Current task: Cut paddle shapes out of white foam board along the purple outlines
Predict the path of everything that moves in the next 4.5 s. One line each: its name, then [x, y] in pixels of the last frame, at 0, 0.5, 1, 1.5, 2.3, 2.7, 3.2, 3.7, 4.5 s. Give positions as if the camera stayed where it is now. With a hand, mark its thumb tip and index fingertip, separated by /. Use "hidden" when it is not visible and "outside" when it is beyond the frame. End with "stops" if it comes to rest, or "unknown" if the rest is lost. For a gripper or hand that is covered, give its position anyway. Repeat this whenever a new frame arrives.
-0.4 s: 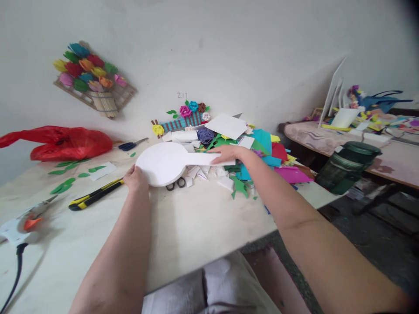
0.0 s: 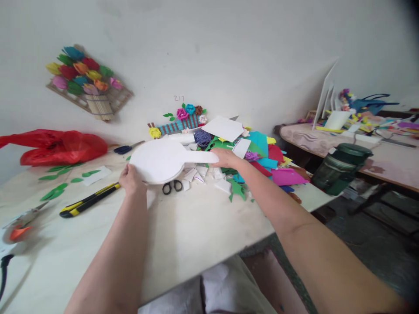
stack of white foam paddle shapes: [165, 160] [234, 124] [233, 134] [232, 133] [230, 116] [212, 106] [196, 111] [189, 106] [185, 99]
large white foam board sheet: [223, 128] [223, 128] [223, 128] [223, 128] [223, 128] [223, 128] [219, 137] [215, 137] [220, 119]
right hand: [212, 166]/[210, 154] [239, 149]/[251, 145] [237, 152]/[249, 149] [241, 147]/[246, 144] [236, 141]/[243, 135] [206, 141]/[213, 138] [220, 147]/[222, 144] [218, 146]/[218, 145] [217, 128]/[214, 130]

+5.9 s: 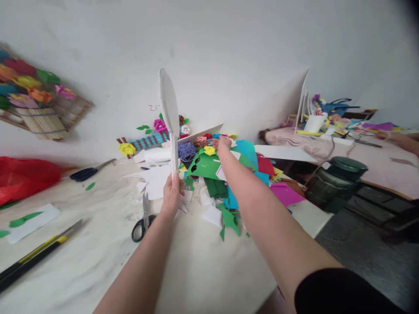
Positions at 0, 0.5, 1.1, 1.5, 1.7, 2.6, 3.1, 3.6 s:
stack of white foam paddle shapes: [170, 113] [169, 124] [130, 123] [127, 132] [128, 127] [113, 115] [116, 104] [65, 112]
large white foam board sheet: [287, 154] [345, 247] hidden hidden hidden hidden hidden hidden
white foam offcut with purple outline: [157, 181] [157, 181] [157, 181] [162, 179] [157, 166] [159, 162] [161, 164] [128, 165]
left hand: [177, 173]/[182, 182] [173, 174]/[176, 184] [146, 181]/[152, 189] [144, 184]/[152, 193] [144, 183]/[153, 191] [139, 181]/[150, 184] [144, 179]/[153, 182] [120, 182]/[132, 182]
right hand: [220, 137]/[218, 135] [204, 151]/[203, 151] [177, 183]/[176, 180] [171, 179]/[176, 177] [168, 169]/[170, 168] [179, 165]/[176, 168] [179, 169]/[178, 172] [171, 176]/[168, 179]

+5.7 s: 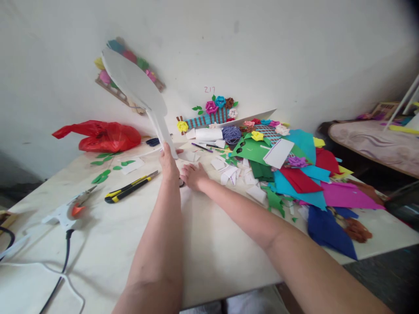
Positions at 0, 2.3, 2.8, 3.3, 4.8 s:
stack of white foam paddle shapes: hidden [141, 95] [145, 99] [155, 103] [147, 110]
right hand: [182, 175]/[182, 169] [190, 173]/[188, 169] [196, 169]/[197, 167] [212, 161]/[216, 162] [195, 159]/[196, 156]

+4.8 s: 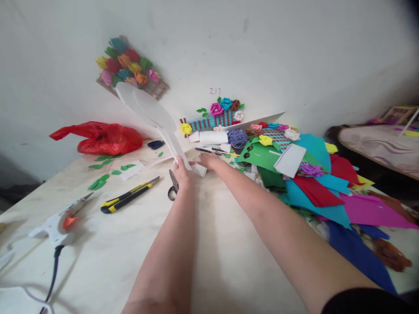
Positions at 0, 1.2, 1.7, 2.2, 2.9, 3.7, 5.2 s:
stack of white foam paddle shapes: [149, 112] [168, 115] [174, 115] [179, 116] [179, 115] [177, 115] [171, 114]
thin black pencil: [220, 152] hidden [215, 148] [215, 148] hidden hidden [209, 148]
left hand: [177, 156]/[188, 161] [186, 156]/[193, 162] [189, 156]/[194, 162] [191, 156]/[195, 163] [191, 156]/[195, 163] stops
right hand: [199, 163]/[199, 160] [217, 149]/[214, 150] [221, 151]/[221, 151] [223, 153]/[219, 152] [211, 151]/[206, 149] [209, 149]/[204, 146] [222, 155]/[216, 153]

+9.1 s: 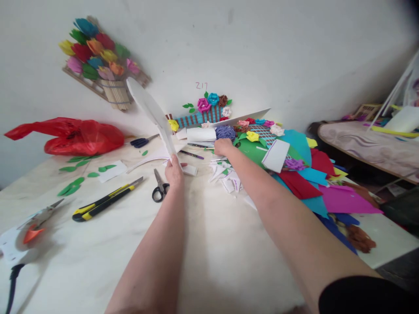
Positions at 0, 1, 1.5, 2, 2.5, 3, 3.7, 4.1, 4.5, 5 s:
stack of white foam paddle shapes: [151, 110] [151, 110] [151, 109] [151, 109] [144, 113] [140, 114] [141, 113] [141, 112] [152, 108] [154, 109]
dark purple pen: [192, 154] [192, 154] [192, 154] [192, 154] [192, 154] [192, 154] [195, 145] [197, 147] stops

